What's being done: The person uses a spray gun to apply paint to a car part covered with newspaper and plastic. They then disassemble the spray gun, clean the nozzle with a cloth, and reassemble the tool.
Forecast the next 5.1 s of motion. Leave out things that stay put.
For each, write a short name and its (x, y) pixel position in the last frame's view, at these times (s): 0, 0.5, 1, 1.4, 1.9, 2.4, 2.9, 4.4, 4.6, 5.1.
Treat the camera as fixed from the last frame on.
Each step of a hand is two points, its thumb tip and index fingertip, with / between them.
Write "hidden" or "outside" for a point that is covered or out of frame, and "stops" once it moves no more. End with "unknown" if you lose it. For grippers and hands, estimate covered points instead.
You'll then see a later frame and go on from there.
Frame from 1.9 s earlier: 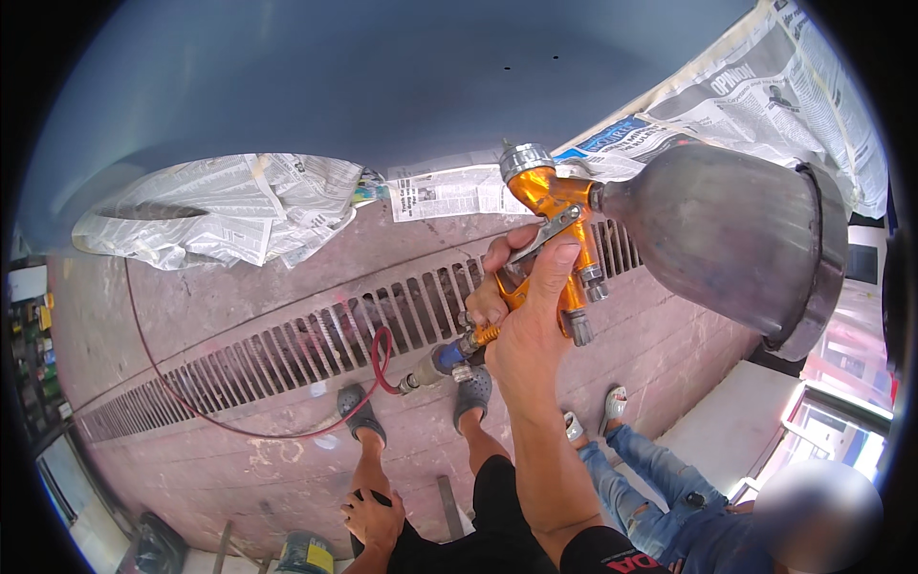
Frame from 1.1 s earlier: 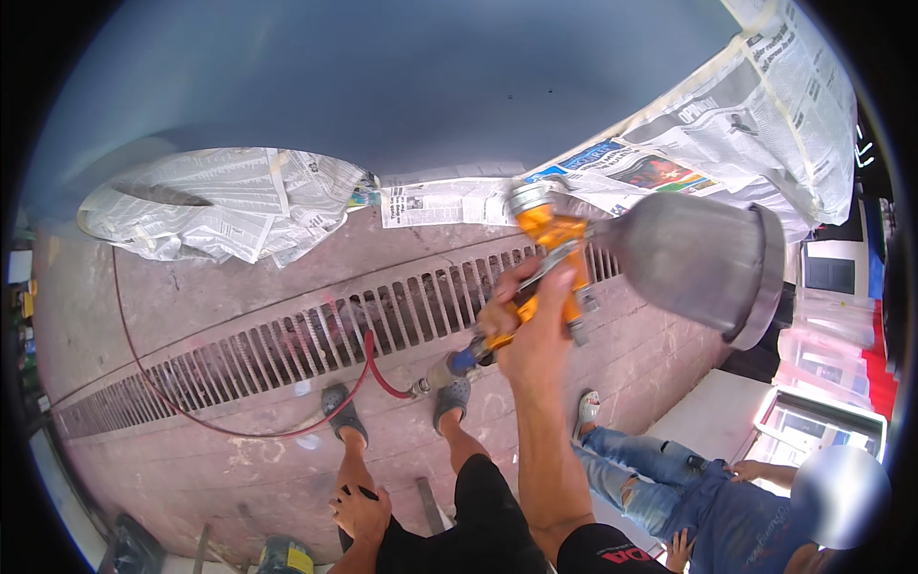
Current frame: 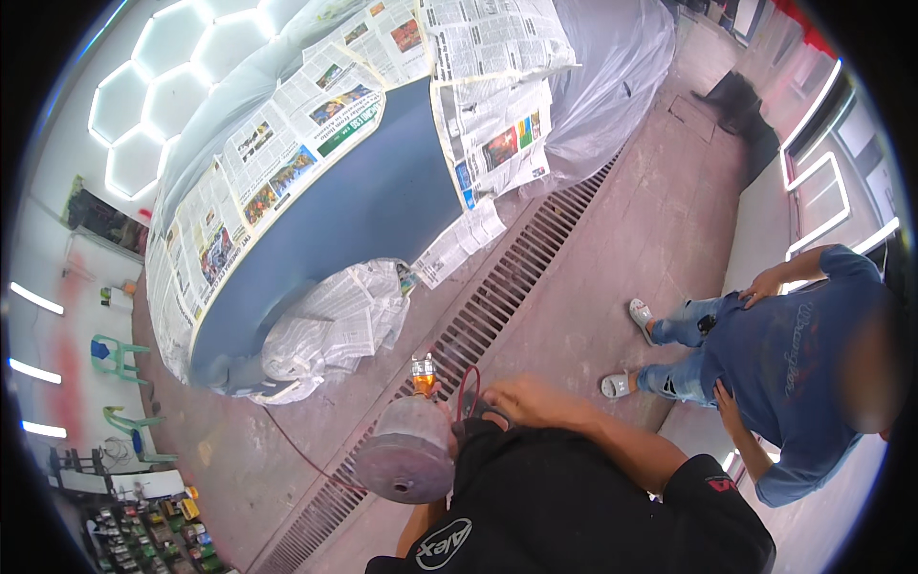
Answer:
orange spray gun with grey paint cup: (416, 419) (440, 504) (358, 562) (341, 572) (350, 573) outside outside outside (441, 570) (415, 568)
silver spray gun air cap: (422, 366) (462, 451) (405, 538) (385, 559) (394, 560) (342, 553) (304, 569) hidden hidden (438, 546)
left hand: (452, 426)/(443, 395) (450, 496)/(460, 468) (384, 570)/(403, 544) outside/(382, 558) outside/(391, 551) outside/(338, 548) outside/(304, 554) outside/(375, 556) outside/(388, 559) outside
right hand: (487, 409)/(482, 385) (478, 452)/(464, 438) (419, 562)/(419, 549) outside outside (355, 573)/(339, 567) outside (459, 565)/(447, 551) (473, 547)/(462, 540) (443, 558)/(429, 540)

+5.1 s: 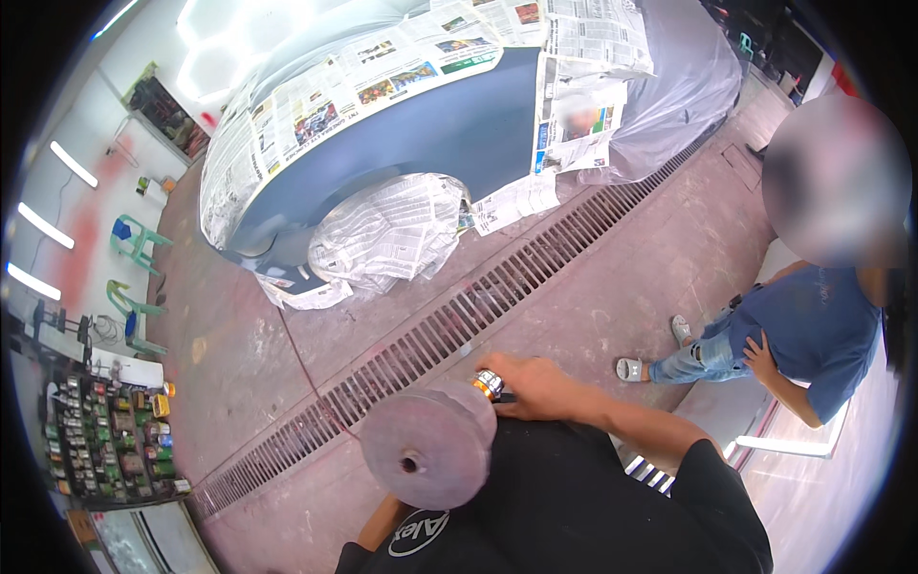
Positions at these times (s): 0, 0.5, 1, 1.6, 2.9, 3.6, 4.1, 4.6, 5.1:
orange spray gun with grey paint cup: (445, 420) (417, 406) (413, 379) (345, 351) (274, 425) (278, 432) (283, 415) (303, 415) (340, 396)
silver spray gun air cap: (488, 383) (473, 359) (480, 324) (512, 257) (407, 371) (417, 381) (425, 332) (443, 346) (446, 328)
left hand: (385, 462)/(402, 433) (417, 422)/(426, 398) (430, 389)/(450, 366) (363, 373)/(415, 328) (296, 447)/(342, 396) (303, 460)/(351, 409) (299, 447)/(363, 381) (321, 438)/(366, 374) (355, 414)/(383, 368)
right hand: (488, 401)/(480, 374) (473, 382)/(455, 342) (483, 336)/(463, 315) (490, 289)/(483, 259) (395, 405)/(377, 384) (392, 394)/(383, 384) (391, 338)/(380, 340) (423, 349)/(411, 339) (434, 328)/(430, 315)

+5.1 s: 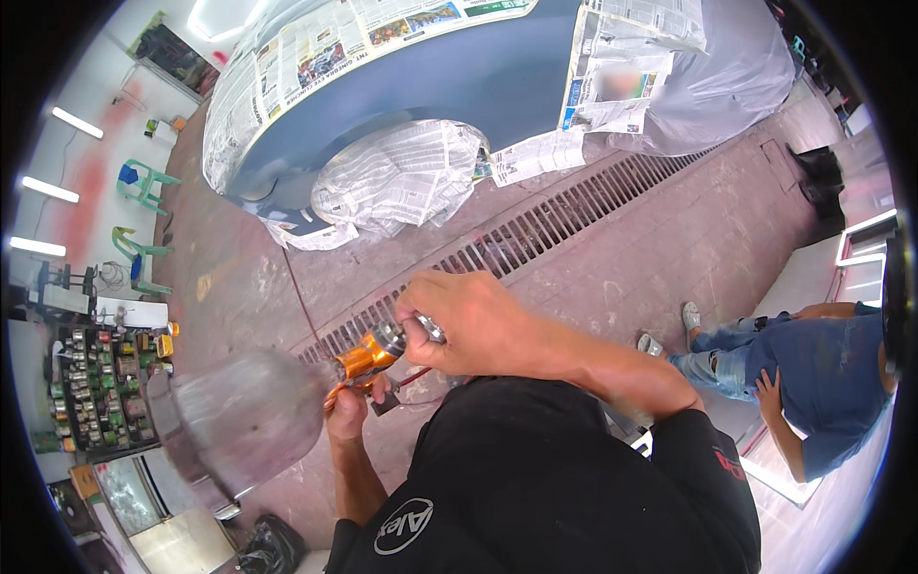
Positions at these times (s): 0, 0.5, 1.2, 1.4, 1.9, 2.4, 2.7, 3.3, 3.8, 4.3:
orange spray gun with grey paint cup: (316, 385) (284, 371) (304, 376) (307, 373) (297, 368) (315, 372) (317, 376) (303, 379) stops
silver spray gun air cap: (429, 329) (480, 293) (450, 334) (460, 315) (480, 278) (468, 318) (472, 324) (474, 313) (456, 363) (437, 342)
left hand: (329, 407)/(364, 352) (299, 394)/(350, 329) (322, 399)/(373, 336) (324, 392)/(370, 334) (315, 393)/(367, 333) (334, 397)/(379, 334) (338, 399)/(382, 337) (324, 402)/(378, 340) (308, 408)/(374, 347) (307, 408)/(366, 351)
right hand: (415, 328)/(412, 313) (444, 292)/(435, 286) (436, 335)/(423, 321) (427, 327)/(418, 314) (449, 282)/(450, 276) (424, 338)/(417, 322) (429, 338)/(424, 323) (455, 281)/(446, 300) (417, 378)/(400, 355) (415, 337)/(415, 322)

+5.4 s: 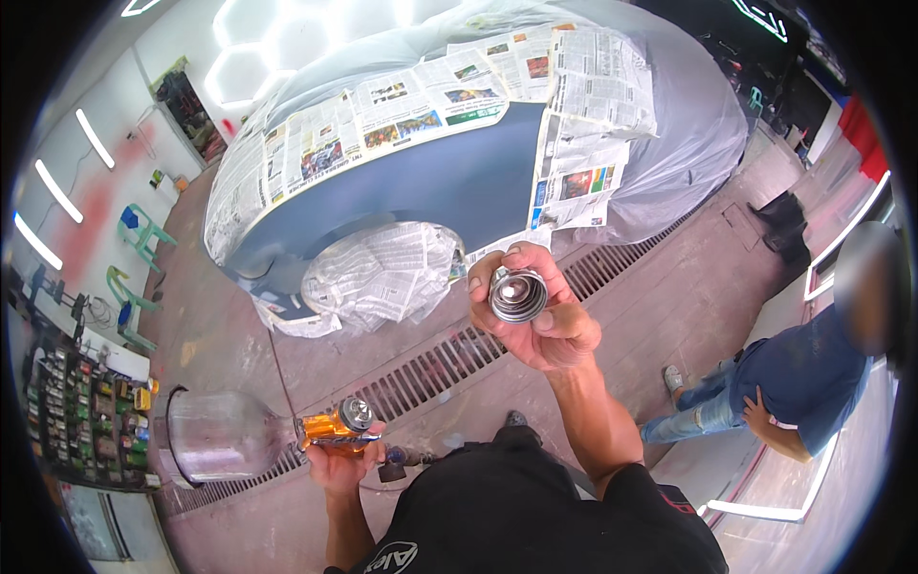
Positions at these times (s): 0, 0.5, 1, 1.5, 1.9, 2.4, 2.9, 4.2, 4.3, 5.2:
orange spray gun with grey paint cup: (284, 432) (278, 405) (313, 292) (314, 285) (336, 306) (322, 297) (224, 384) (277, 338) (279, 339) (290, 369)
silver spray gun air cap: (518, 294) (509, 251) (423, 296) (409, 306) (418, 312) (411, 317) (301, 376) (369, 364) (370, 365) (378, 382)
left hand: (297, 452)/(344, 411) (312, 422)/(339, 384) (393, 327)/(363, 292) (386, 315)/(377, 289) (402, 330)/(386, 302) (384, 325)/(377, 297) (281, 384)/(281, 355) (338, 359)/(346, 332) (339, 363)/(347, 334) (362, 387)/(353, 349)
right hand: (538, 327)/(509, 252) (536, 289)/(506, 201) (423, 302)/(409, 256) (423, 321)/(406, 282) (415, 315)/(401, 288) (412, 351)/(405, 285) (505, 532)/(484, 509) (396, 417)/(405, 394) (403, 447)/(427, 442) (394, 488)/(402, 468)

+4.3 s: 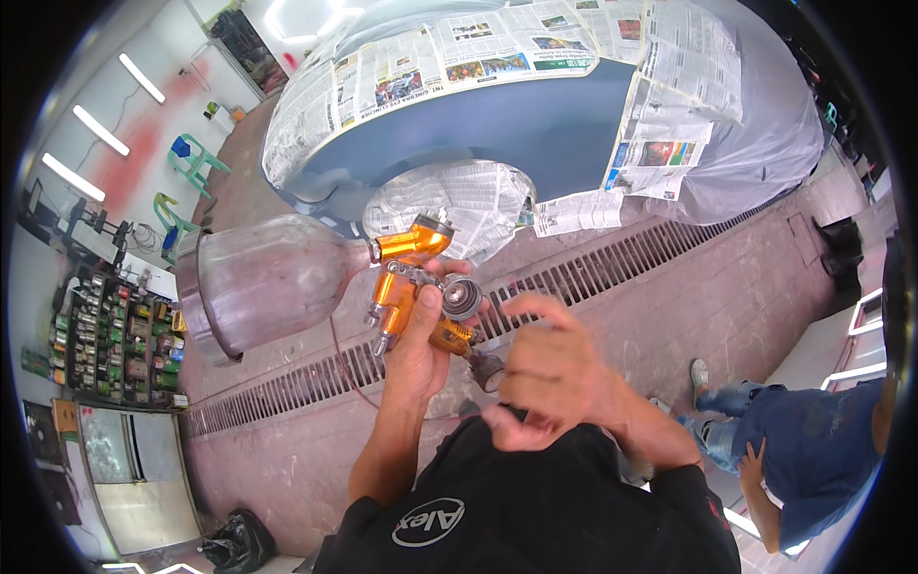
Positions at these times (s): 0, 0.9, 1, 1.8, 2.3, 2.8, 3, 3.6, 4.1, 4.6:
orange spray gun with grey paint cup: (356, 257) (364, 292) (361, 297) (364, 289) (367, 297) (366, 291) (368, 300) (360, 293) (350, 284) (373, 297)
silver spray gun air cap: (459, 297) (467, 317) (468, 320) (477, 330) (479, 325) (478, 322) (477, 324) (470, 327) (463, 326) (485, 323)
left hand: (426, 290)/(435, 260) (449, 320)/(439, 278) (449, 324)/(444, 283) (446, 329)/(447, 291) (458, 332)/(457, 288) (453, 328)/(452, 286) (458, 332)/(457, 290) (442, 327)/(439, 287) (427, 323)/(436, 286) (461, 323)/(454, 284)
right hand: (489, 395)/(518, 392) (465, 439)/(476, 417) (464, 451)/(480, 430) (465, 464)/(491, 451) (469, 433)/(487, 410) (458, 454)/(480, 436) (453, 441)/(474, 420) (501, 450)/(535, 436) (482, 402)/(484, 382) (474, 399)/(478, 368)

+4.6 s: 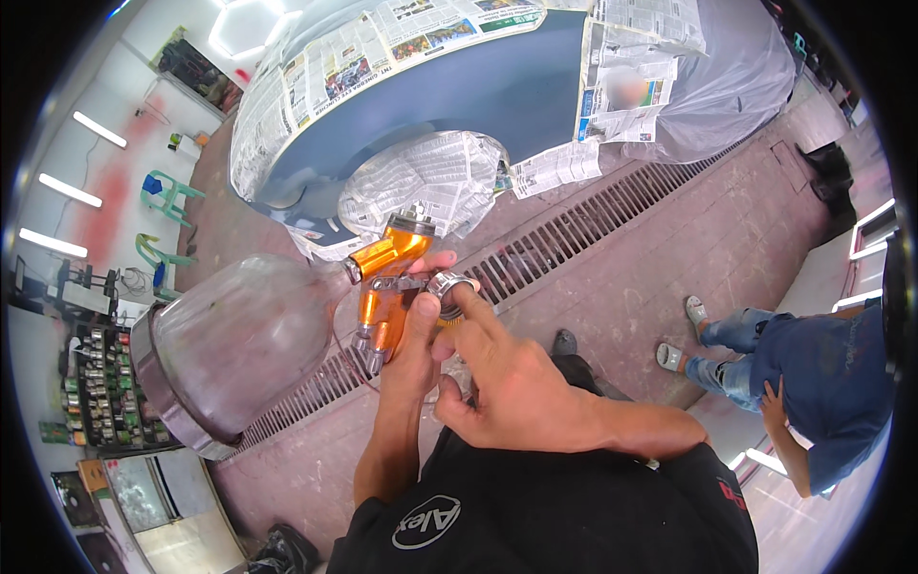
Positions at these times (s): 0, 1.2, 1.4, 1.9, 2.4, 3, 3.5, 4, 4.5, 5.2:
orange spray gun with grey paint cup: (333, 286) (369, 260) (367, 257) (353, 257) (359, 255) (387, 274) (402, 284) (412, 303) (392, 295) (248, 468)
silver spray gun air cap: (452, 291) (503, 253) (502, 247) (480, 239) (454, 251) (482, 253) (479, 254) (485, 264) (502, 270) (368, 365)
left hand: (426, 296)/(416, 257) (446, 276)/(429, 237) (444, 270)/(423, 232) (423, 262)/(404, 231) (450, 266)/(418, 231) (471, 264)/(465, 233) (467, 267)/(455, 234) (464, 287)/(459, 267) (422, 295)/(410, 278) (254, 437)/(248, 432)
right hand: (455, 375)/(450, 341) (494, 285)/(511, 227) (492, 278)/(511, 219) (479, 266)/(482, 217) (466, 283)/(458, 227) (487, 280)/(486, 232) (489, 277)/(476, 232) (484, 267)/(475, 249) (498, 260)/(486, 258) (358, 356)/(353, 357)

